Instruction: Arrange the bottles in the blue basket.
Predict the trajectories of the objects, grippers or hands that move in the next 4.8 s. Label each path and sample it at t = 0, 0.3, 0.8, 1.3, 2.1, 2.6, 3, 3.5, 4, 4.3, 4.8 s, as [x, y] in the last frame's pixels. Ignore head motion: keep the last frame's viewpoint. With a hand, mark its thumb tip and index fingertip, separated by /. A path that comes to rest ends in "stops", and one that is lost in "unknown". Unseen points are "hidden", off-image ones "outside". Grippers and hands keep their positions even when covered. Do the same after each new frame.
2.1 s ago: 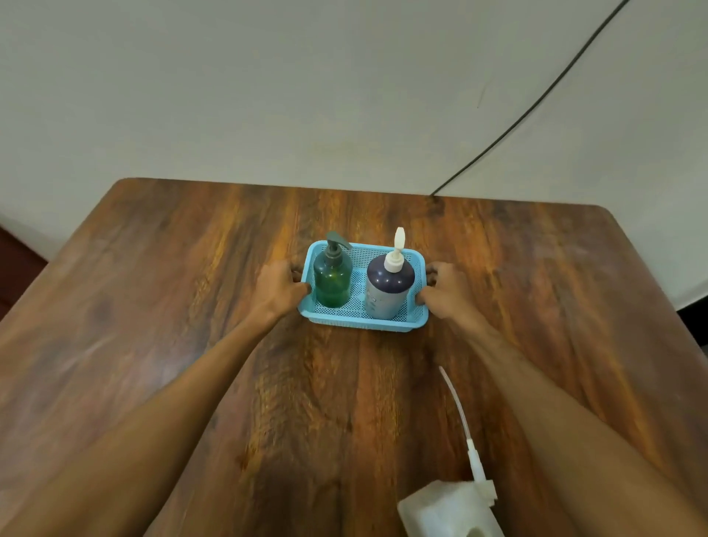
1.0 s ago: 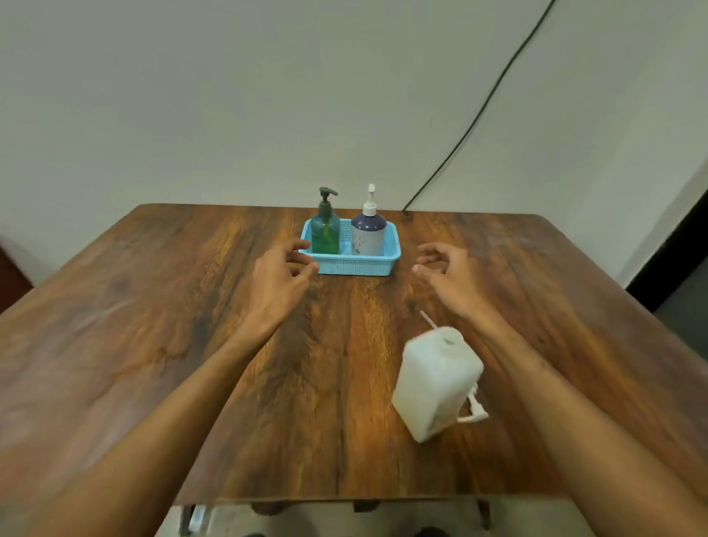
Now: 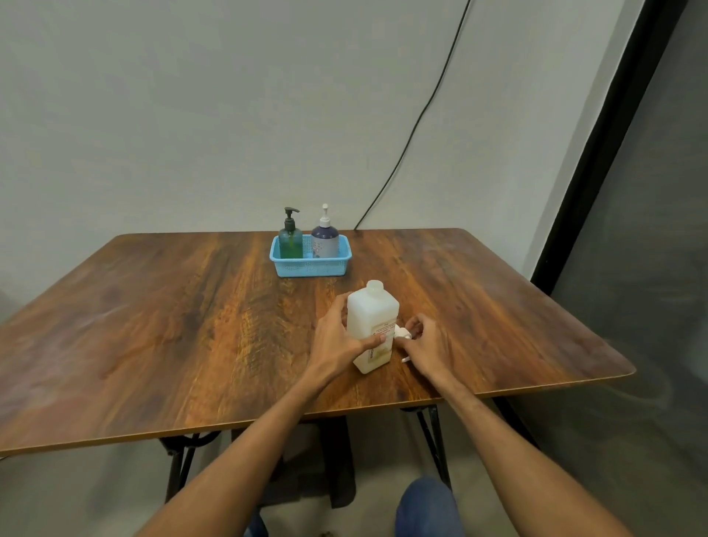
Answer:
translucent white rectangular bottle: [372, 328] [337, 316] [301, 297] stops
white pump head with tube: [402, 333] [399, 298] [372, 227] [350, 223] [307, 247] stops
left hand: [385, 336]/[356, 296] [348, 322]/[318, 288] [310, 306]/[284, 271] [310, 303]/[284, 269] [311, 300]/[278, 264] stops
right hand: [397, 336]/[405, 331] [395, 305]/[401, 296] [371, 231]/[371, 219] [345, 230]/[345, 208] [298, 259]/[300, 246] [287, 260]/[295, 248] [283, 266]/[295, 250] [294, 260]/[288, 244] [292, 261]/[292, 243] [284, 259]/[292, 240] [290, 261]/[291, 244]

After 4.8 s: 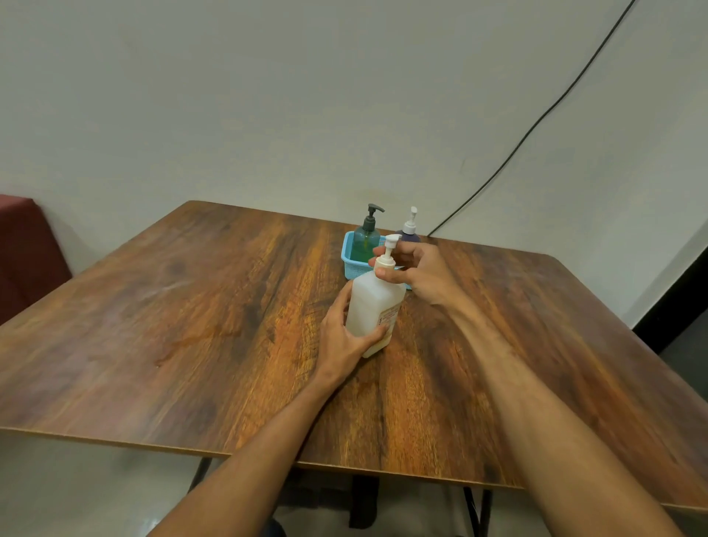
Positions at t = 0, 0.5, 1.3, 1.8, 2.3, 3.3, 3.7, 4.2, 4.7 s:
right hand: [376, 275]/[379, 253] [377, 276]/[379, 256] [378, 275]/[382, 252] [367, 271]/[393, 258] [376, 276]/[380, 255] [365, 276]/[384, 254] [362, 277]/[383, 263] [369, 279]/[380, 255] [374, 277]/[379, 257]

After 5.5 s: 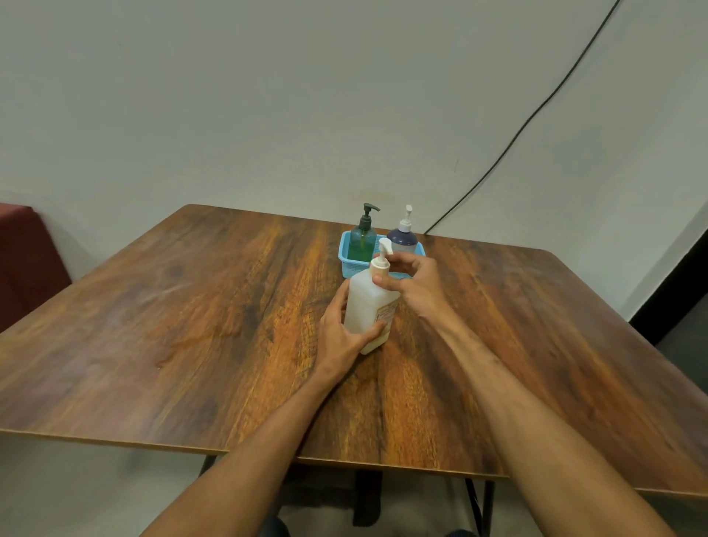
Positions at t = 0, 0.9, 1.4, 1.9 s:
translucent white rectangular bottle: [371, 310] [379, 315] [418, 235] [523, 167]
white pump head with tube: [382, 257] [385, 261] [424, 185] [533, 125]
left hand: [386, 322]/[356, 278] [377, 333]/[370, 284] [421, 241]/[406, 211] [526, 175]/[513, 145]
right hand: [373, 278]/[380, 257] [376, 327]/[383, 276] [418, 241]/[427, 210] [526, 185]/[533, 155]

